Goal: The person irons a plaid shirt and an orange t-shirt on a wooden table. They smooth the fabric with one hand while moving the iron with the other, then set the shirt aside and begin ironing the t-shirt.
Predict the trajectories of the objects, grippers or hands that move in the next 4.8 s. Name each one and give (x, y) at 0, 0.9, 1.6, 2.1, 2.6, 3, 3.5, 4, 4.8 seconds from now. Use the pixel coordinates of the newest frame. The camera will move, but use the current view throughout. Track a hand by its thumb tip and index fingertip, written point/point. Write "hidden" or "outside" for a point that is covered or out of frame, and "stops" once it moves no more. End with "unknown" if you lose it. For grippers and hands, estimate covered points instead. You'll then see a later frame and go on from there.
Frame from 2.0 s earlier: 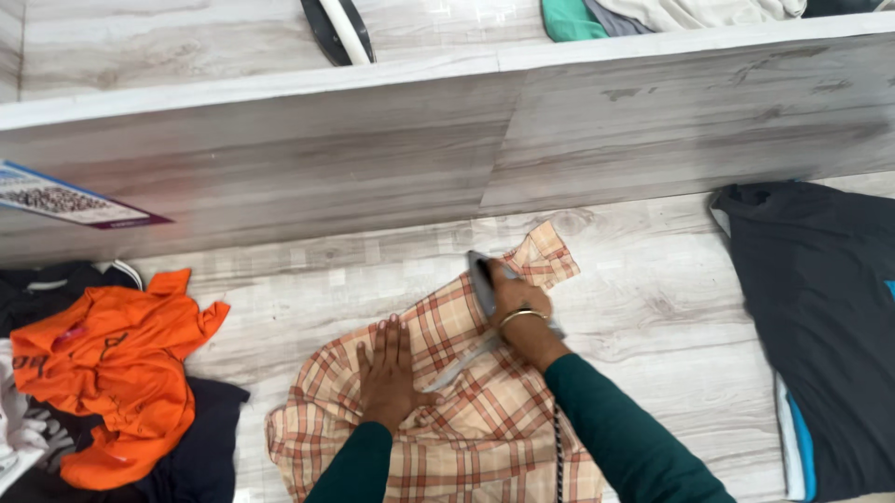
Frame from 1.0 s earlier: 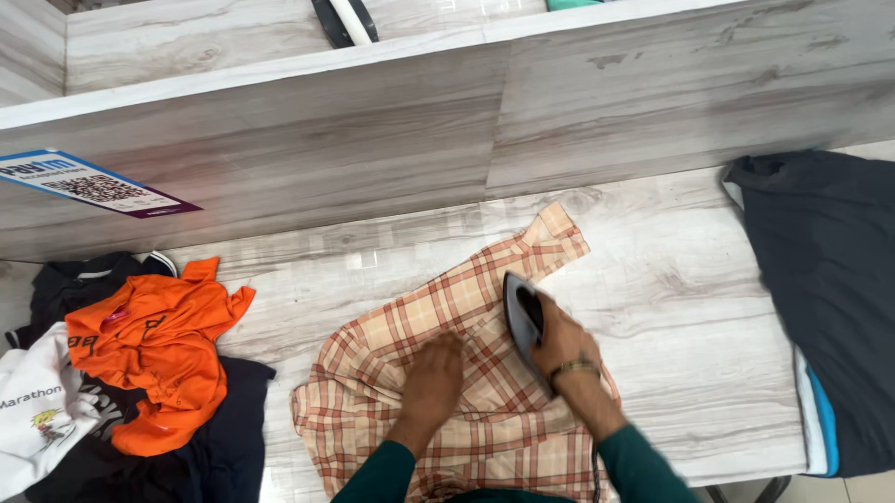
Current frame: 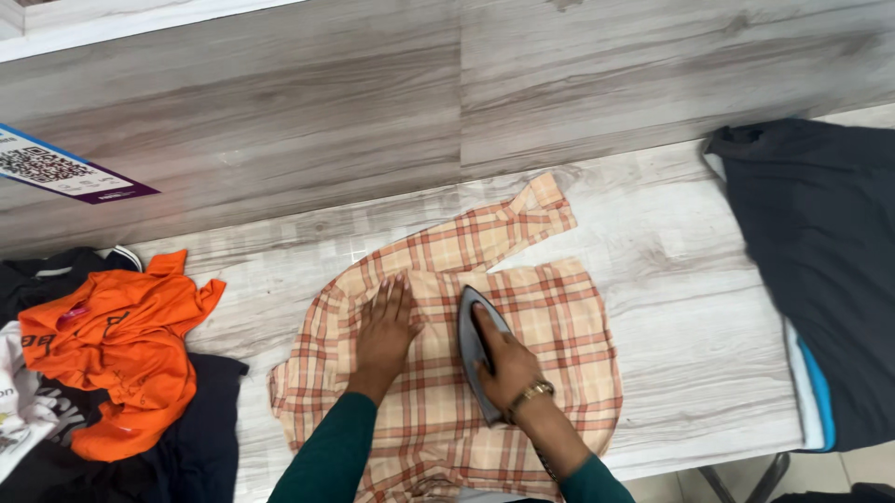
grey and black corded iron: (485, 356) (508, 355) (615, 355) (701, 426) (619, 388) (569, 394) (455, 409) (360, 384) (410, 412)
peach plaid shirt: (445, 361) (445, 361) (445, 361) (479, 341) (494, 323) (488, 343) stops
left hand: (421, 326)/(406, 285) (441, 358)/(425, 324) (484, 388)/(478, 353) (628, 343)/(635, 305) (545, 340)/(540, 308) (455, 431)/(417, 397) (383, 420)/(361, 388) (370, 449)/(329, 403) (374, 444)/(329, 396)
right hand: (481, 366)/(483, 304) (512, 353)/(507, 305) (621, 350)/(628, 299) (695, 424)/(731, 376) (602, 400)/(609, 341) (560, 401)/(546, 344) (463, 411)/(438, 359) (364, 396)/(340, 343) (403, 434)/(381, 377)

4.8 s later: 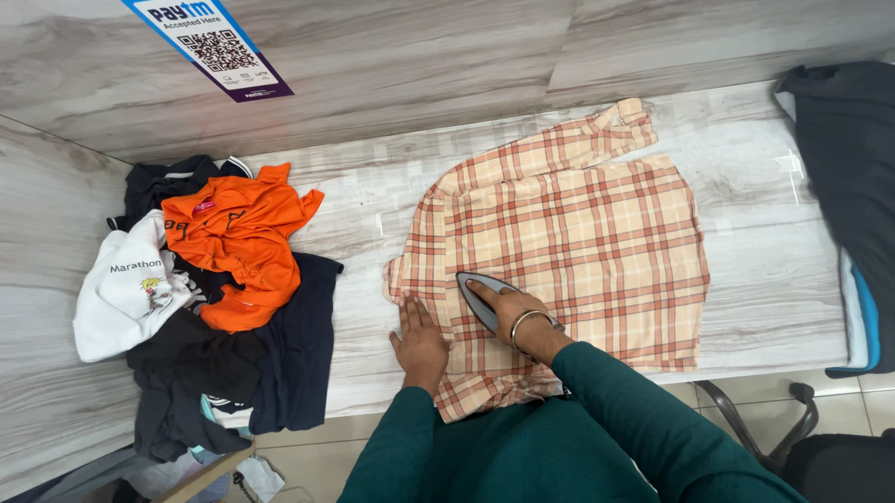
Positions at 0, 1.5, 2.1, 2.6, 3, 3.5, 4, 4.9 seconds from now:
grey and black corded iron: (501, 309) (777, 342) (830, 339) (806, 330) stops
peach plaid shirt: (559, 265) (559, 265) (562, 266) (565, 261) (574, 252) (553, 243) (549, 248) (523, 222)
left hand: (454, 344)/(415, 300) (467, 336)/(424, 309) (530, 399)/(529, 366) (462, 289)/(454, 286) (462, 122)/(432, 112) (490, 260)/(463, 215) (508, 233)/(492, 245) (467, 270)/(451, 235)
right hand: (490, 330)/(470, 281) (767, 345)/(800, 339) (771, 351)/(797, 343) (740, 396)/(778, 390) (666, 350)/(701, 333) (663, 362)/(665, 351) (665, 328)/(674, 327) (617, 234)/(619, 206)

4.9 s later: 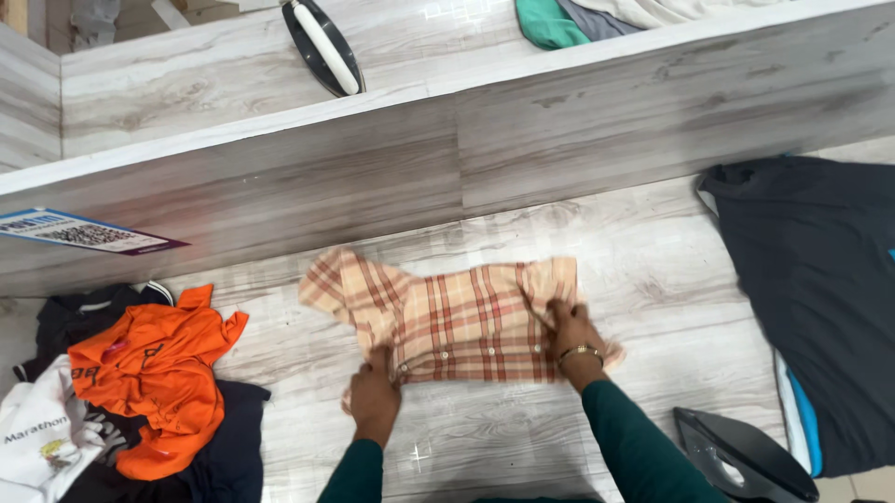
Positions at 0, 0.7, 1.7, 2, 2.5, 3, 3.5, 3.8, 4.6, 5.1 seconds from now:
peach plaid shirt: (461, 321) outside (854, 303) stops
orange t-shirt with black writing: (157, 374) (157, 374) (157, 374) (157, 374) (157, 374) (123, 386) (273, 456) (450, 432) (481, 418) (460, 495)
left hand: (401, 383)/(384, 347) (741, 212)/(768, 162) (460, 412)/(452, 399) (323, 441)/(316, 430) (227, 428)/(225, 410) (189, 424)/(183, 427) (317, 434)/(326, 448) (439, 403)/(433, 417) (486, 444)/(511, 411) outside
right hand: (547, 338)/(548, 308) outside (626, 431)/(641, 400) (391, 434)/(390, 399) (287, 468)/(287, 432) (289, 458)/(294, 421) (360, 496)/(363, 409) (528, 413)/(531, 386) (525, 442)/(526, 374) outside

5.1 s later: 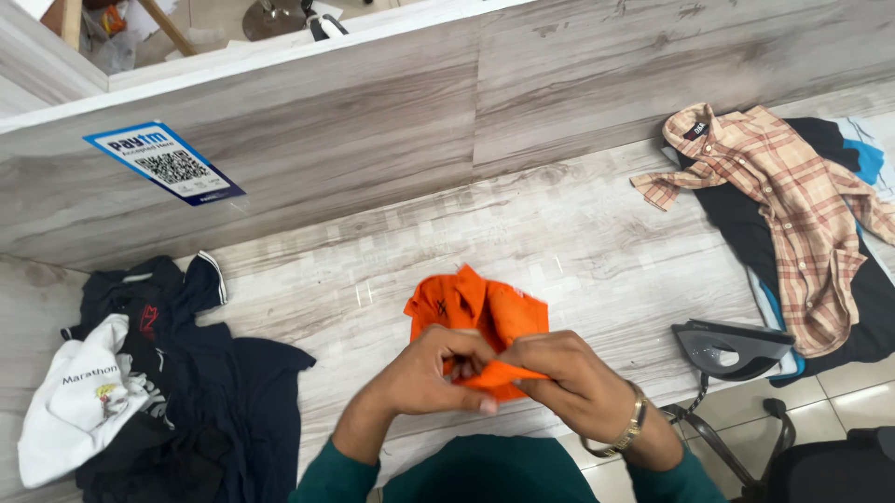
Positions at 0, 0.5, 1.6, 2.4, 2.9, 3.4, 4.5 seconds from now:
orange t-shirt with black writing: (478, 328) (506, 404) (492, 258) (486, 306) (473, 410) (510, 312) (478, 323)
left hand: (498, 413)/(500, 379) (442, 467)/(451, 441) (346, 386)/(351, 371) (364, 431)/(373, 412) outside (288, 171)/(285, 156) (351, 314)/(339, 289)
right hand: (518, 384)/(500, 369) (631, 340)/(591, 302) (695, 309)/(669, 285) (628, 386)/(624, 373) (739, 418)/(722, 411) (611, 174)/(615, 173) (543, 268)/(550, 238)

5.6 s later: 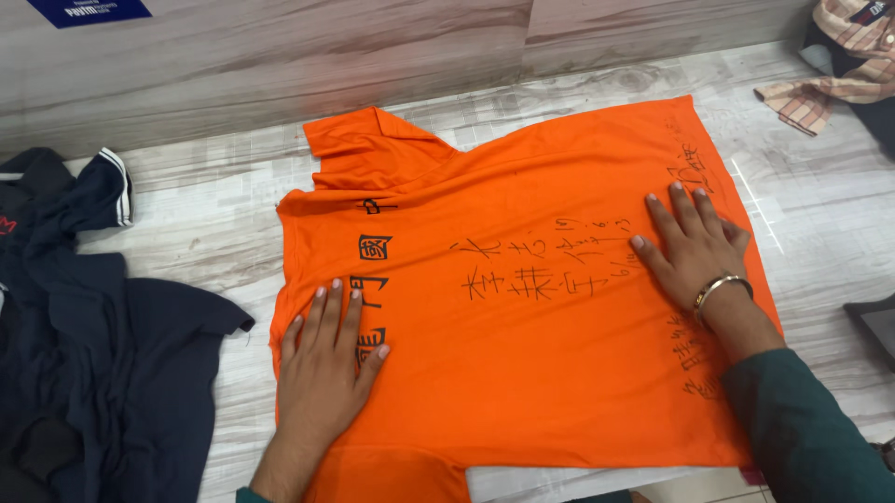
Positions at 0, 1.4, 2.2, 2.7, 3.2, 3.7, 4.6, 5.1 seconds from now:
grey and black corded iron: (875, 335) (875, 335) (539, 411) (388, 391) (375, 412) outside (458, 437) (392, 374)
orange t-shirt with black writing: (510, 293) (524, 295) (541, 311) (528, 318) stops
left hand: (384, 345)/(351, 293) (480, 392)/(457, 322) (401, 439)/(344, 381) (326, 318)/(332, 279) (397, 312)/(398, 254) (396, 308)/(397, 249) (358, 330)/(346, 270) (300, 334)/(303, 300)
right hand: (640, 240)/(655, 195) outside (537, 429)/(543, 369) (391, 424)/(375, 371) (383, 423)/(339, 390) outside (462, 452)/(442, 364) (358, 373)/(341, 294)

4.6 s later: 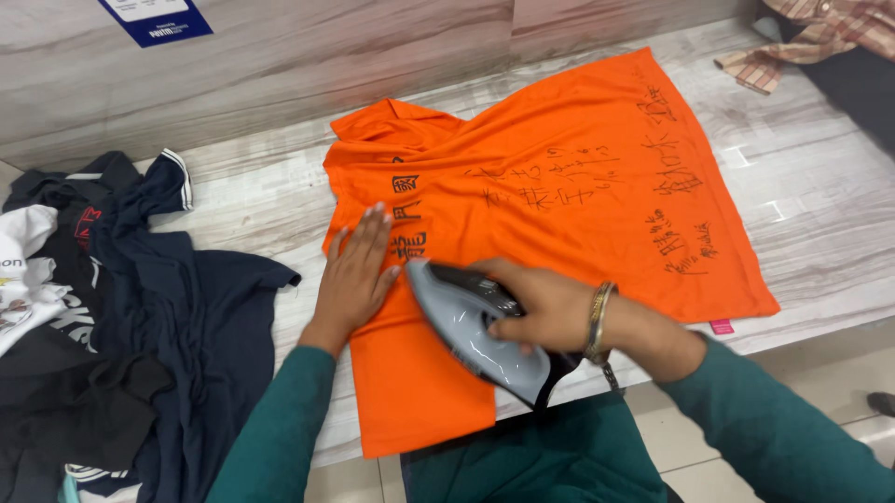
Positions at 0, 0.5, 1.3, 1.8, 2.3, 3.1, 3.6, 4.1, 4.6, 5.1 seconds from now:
grey and black corded iron: (489, 330) (432, 287) (373, 295) (472, 259) (545, 246) (673, 218) (612, 238) (715, 217) (543, 253) (646, 209)
left hand: (399, 267)/(387, 217) (352, 274)/(351, 249) (333, 265)/(334, 239) (328, 267)/(327, 238) (448, 228)/(434, 192) (468, 238)/(457, 197) (467, 236)/(455, 195) (467, 238)/(456, 194) (466, 238)/(456, 196) (472, 232)/(457, 187)
right hand: (494, 330)/(472, 271) (410, 276)/(390, 223) (347, 279)/(346, 231) (457, 238)/(457, 190) (533, 225)/(531, 177) (666, 199)/(659, 151) (609, 222)/(585, 174) (705, 199)/(690, 152) (541, 241)/(520, 193) (632, 193)/(619, 140)

